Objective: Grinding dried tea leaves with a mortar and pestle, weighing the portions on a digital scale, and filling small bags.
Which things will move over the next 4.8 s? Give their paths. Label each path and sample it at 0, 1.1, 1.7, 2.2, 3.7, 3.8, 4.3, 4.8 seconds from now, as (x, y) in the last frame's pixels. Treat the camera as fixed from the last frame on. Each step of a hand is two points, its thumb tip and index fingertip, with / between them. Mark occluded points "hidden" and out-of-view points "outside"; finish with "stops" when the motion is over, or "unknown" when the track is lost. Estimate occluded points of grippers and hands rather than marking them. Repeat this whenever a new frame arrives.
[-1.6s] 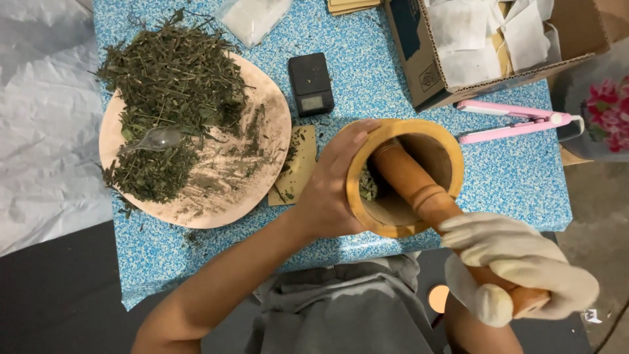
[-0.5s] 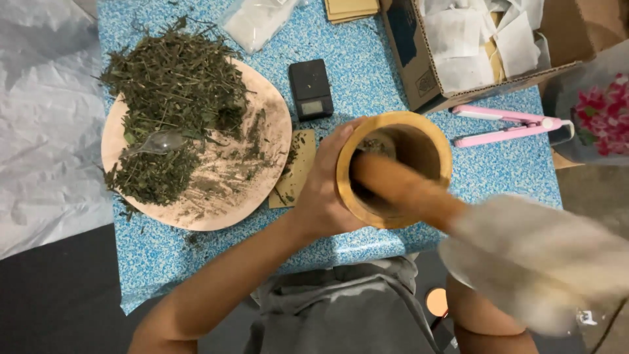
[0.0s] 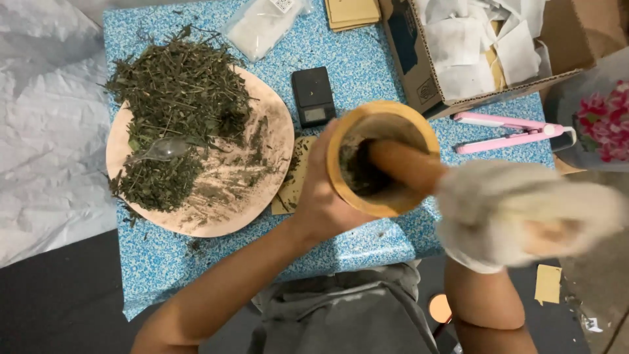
brown wooden pestle: (454, 189) (309, 120) (420, 151) (318, 118) (410, 204) (419, 188) (360, 108) (406, 194)
left hand: (393, 220)/(337, 130) (321, 132)/(403, 163) (402, 199)/(350, 115) (331, 123)/(403, 145) (395, 208)/(340, 109) (406, 207)/(348, 101) (395, 208)/(343, 105) (398, 210)/(356, 102)
right hand: (530, 231)/(519, 221) (280, 106)/(302, 107) (498, 108)/(485, 140) (278, 96)/(291, 98) (391, 219)/(394, 211) (434, 180)/(442, 178) (317, 25)/(336, 31) (409, 231)/(404, 228)

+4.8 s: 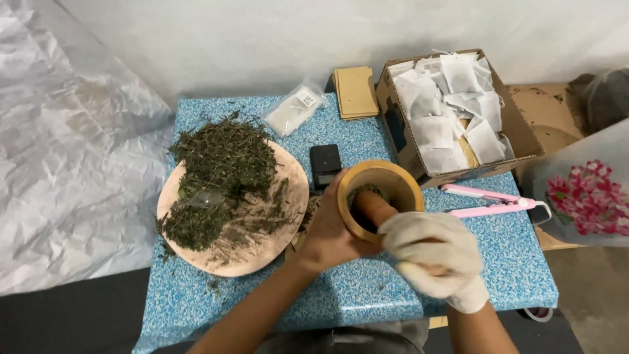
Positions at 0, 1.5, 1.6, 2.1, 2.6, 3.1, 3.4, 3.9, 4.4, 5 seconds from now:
yellow wooden mortar: (377, 200) (296, 194) (279, 193) (245, 183) (259, 183) (276, 186) (277, 186) (283, 187) (278, 188) (330, 188)
brown wooden pestle: (395, 228) (385, 258) (367, 256) (380, 221) (379, 221) (381, 223) (381, 225) (382, 227) (382, 225) (447, 231)
left hand: (392, 246)/(360, 165) (326, 190)/(308, 188) (300, 185)/(294, 191) (254, 178)/(279, 167) (259, 184)/(304, 184) (263, 192)/(322, 194) (264, 193)/(323, 193) (261, 197)/(329, 198) (253, 198)/(328, 198) (345, 196)/(334, 154)
right hand: (398, 257)/(395, 256) (475, 276)/(471, 227) (439, 281)/(437, 235) (381, 255)/(398, 230) (374, 254)/(392, 231) (376, 255)/(393, 232) (374, 254)/(392, 232) (373, 258)/(393, 236) (373, 258)/(393, 233) (462, 274)/(479, 246)

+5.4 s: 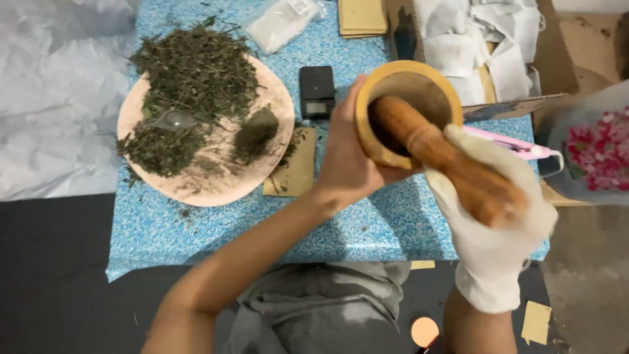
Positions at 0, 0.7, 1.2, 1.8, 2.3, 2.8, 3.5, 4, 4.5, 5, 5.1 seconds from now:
yellow wooden mortar: (405, 116) (370, 86) stops
brown wooden pestle: (442, 157) (416, 125) stops
clear plastic packet of empty tea bags: (281, 23) (281, 23) (302, 8) (346, 95) (339, 115) (342, 89) outside (299, 53) (364, 136) (355, 145) (352, 153)
small bunch of white tea bags: hidden hidden hidden hidden hidden (405, 70) (566, 78) (386, 176) stops
left hand: (419, 167)/(363, 76) (341, 127)/(322, 59) (309, 33)/outside (352, 126)/(322, 54) (347, 146)/(331, 90) (343, 111)/(323, 57) (313, 25)/outside (320, 93)/(278, 11) (359, 175)/(342, 126) (375, 183)/(340, 136) (375, 180)/(341, 149)
right hand: (430, 176)/(470, 142) (427, 187)/(487, 151) (442, 205)/(462, 190) (377, 131)/(399, 121) (366, 117)/(388, 101) (443, 84)/(449, 78) (618, 116)/outside (502, 179)/(511, 167) (370, 148)/(392, 124) (358, 154)/(386, 124) (354, 150)/(382, 134)

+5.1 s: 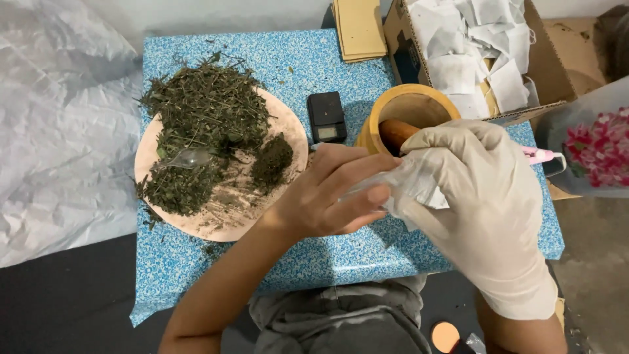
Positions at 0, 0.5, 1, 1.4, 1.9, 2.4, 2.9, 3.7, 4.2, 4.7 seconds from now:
yellow wooden mortar: (408, 126) (408, 126) (408, 126) (408, 126) (408, 126) (408, 126) (401, 92) (384, 71) stops
brown wooden pestle: (401, 136) (401, 136) (401, 136) (401, 136) (401, 136) (401, 136) (426, 107) (425, 74) stops
clear plastic packet of empty tea bags: (388, 187) (385, 175) (381, 172) (376, 157) (327, 62) (301, 66) stops
small bunch of white tea bags: (428, 208) (428, 208) (428, 208) (428, 208) (428, 208) (428, 208) (428, 208) (395, 202) (343, 163) (343, 163)
white empty tea bag: hidden hidden hidden (405, 155) (571, 158) (426, 205) (426, 205) (398, 190) (345, 178) (345, 162)
left hand: (402, 204)/(382, 186) (395, 203)/(369, 155) (389, 198)/(363, 151) (382, 195)/(362, 128) (339, 99)/(310, 31) (323, 151)/(330, 59) (407, 137)/(363, 68) (366, 202)/(349, 163) (348, 199)/(334, 174) (358, 167)/(350, 128)
right hand: (382, 180)/(410, 163) (405, 169)/(405, 159) (384, 180)/(405, 171) (433, 149)/(427, 145) (565, 165)/(601, 152) (444, 200)/(455, 180) (394, 147)/(411, 133) (387, 207)/(395, 178) (382, 184)/(392, 153) (360, 172)/(359, 155)

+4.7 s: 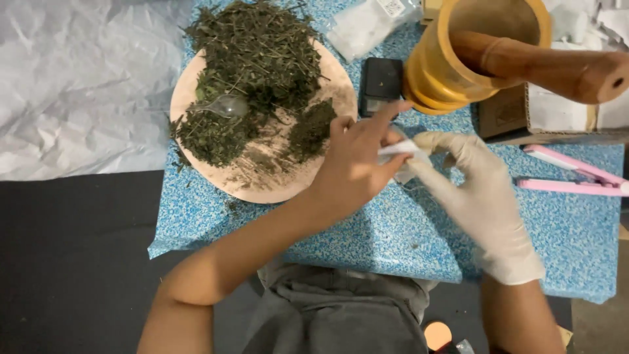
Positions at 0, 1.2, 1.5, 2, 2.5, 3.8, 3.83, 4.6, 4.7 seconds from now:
white empty tea bag: (401, 150) (403, 149) (403, 151) (395, 172) (394, 182) (309, 99) (309, 99) (304, 78) (304, 77)
left hand: (408, 156)/(413, 110) (400, 164)/(396, 152) (398, 164)/(394, 155) (404, 192)/(421, 163) (405, 193)/(413, 170) (345, 99)/(325, 80) (344, 98)/(323, 80) (330, 83)/(315, 66) (328, 82)/(315, 66)
right hand: (411, 163)/(414, 143) (412, 153)/(429, 142) (408, 156)/(422, 148) (398, 178)/(399, 172) (404, 180)/(400, 175) (395, 131)/(406, 98) (396, 131)/(407, 98) (398, 131)/(406, 106) (398, 134)/(404, 107)

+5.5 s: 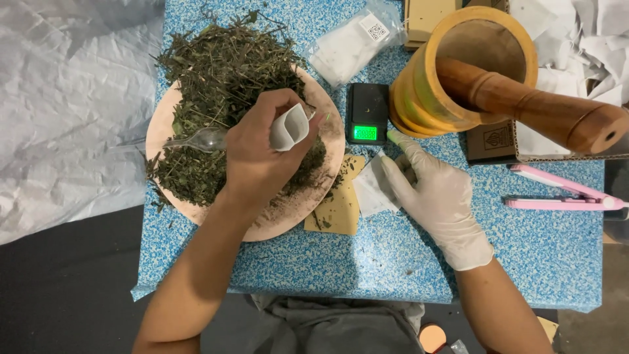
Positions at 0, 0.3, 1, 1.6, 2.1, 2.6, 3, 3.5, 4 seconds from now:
white empty tea bag: (290, 127) (290, 127) (269, 117) (82, 100) (93, 107) (162, 111) (190, 111) (218, 106) (250, 101)
clear plastic spoon: (199, 141) (199, 141) (199, 141) (199, 141) (253, 128) (318, 112) (349, 101) (325, 128) (325, 136)
left hand: (316, 123)/(301, 107) (315, 122)/(301, 106) (299, 113)/(281, 95) (113, 71)/(75, 61) (132, 82)/(100, 87) (204, 97)/(175, 100) (232, 101)/(205, 95) (255, 100)/(229, 85) (278, 100)/(256, 93)
right hand: (387, 159)/(393, 134) (386, 160)/(391, 136) (386, 163)/(387, 139) (215, 146)/(216, 128) (168, 102)/(176, 96) (316, 115)/(322, 108) (339, 113)/(352, 90) (318, 132)/(327, 118) (328, 130)/(336, 120)

